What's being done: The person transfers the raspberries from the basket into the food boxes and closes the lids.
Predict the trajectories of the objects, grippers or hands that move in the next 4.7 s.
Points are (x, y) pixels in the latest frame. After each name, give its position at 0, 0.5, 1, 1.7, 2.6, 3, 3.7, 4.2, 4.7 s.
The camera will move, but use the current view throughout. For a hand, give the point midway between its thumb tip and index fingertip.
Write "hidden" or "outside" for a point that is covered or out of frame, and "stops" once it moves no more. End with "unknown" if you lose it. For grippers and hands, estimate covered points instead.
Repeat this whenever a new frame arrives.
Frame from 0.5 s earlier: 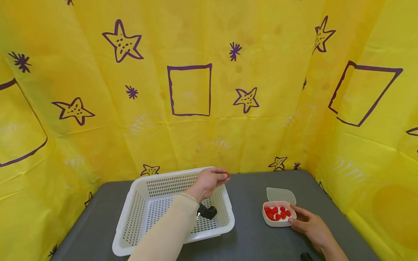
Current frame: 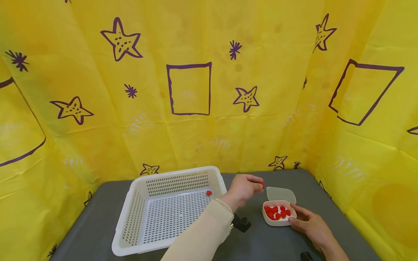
red raspberry: (263, 186) (274, 194) hidden hidden hidden hidden hidden hidden hidden
red raspberry: (208, 193) (208, 193) (208, 193) (208, 193) hidden hidden (235, 179) (270, 196) hidden
left hand: (262, 185) (274, 194) (271, 190) (209, 182) (209, 204) (209, 203) (234, 182) (269, 196) (273, 193)

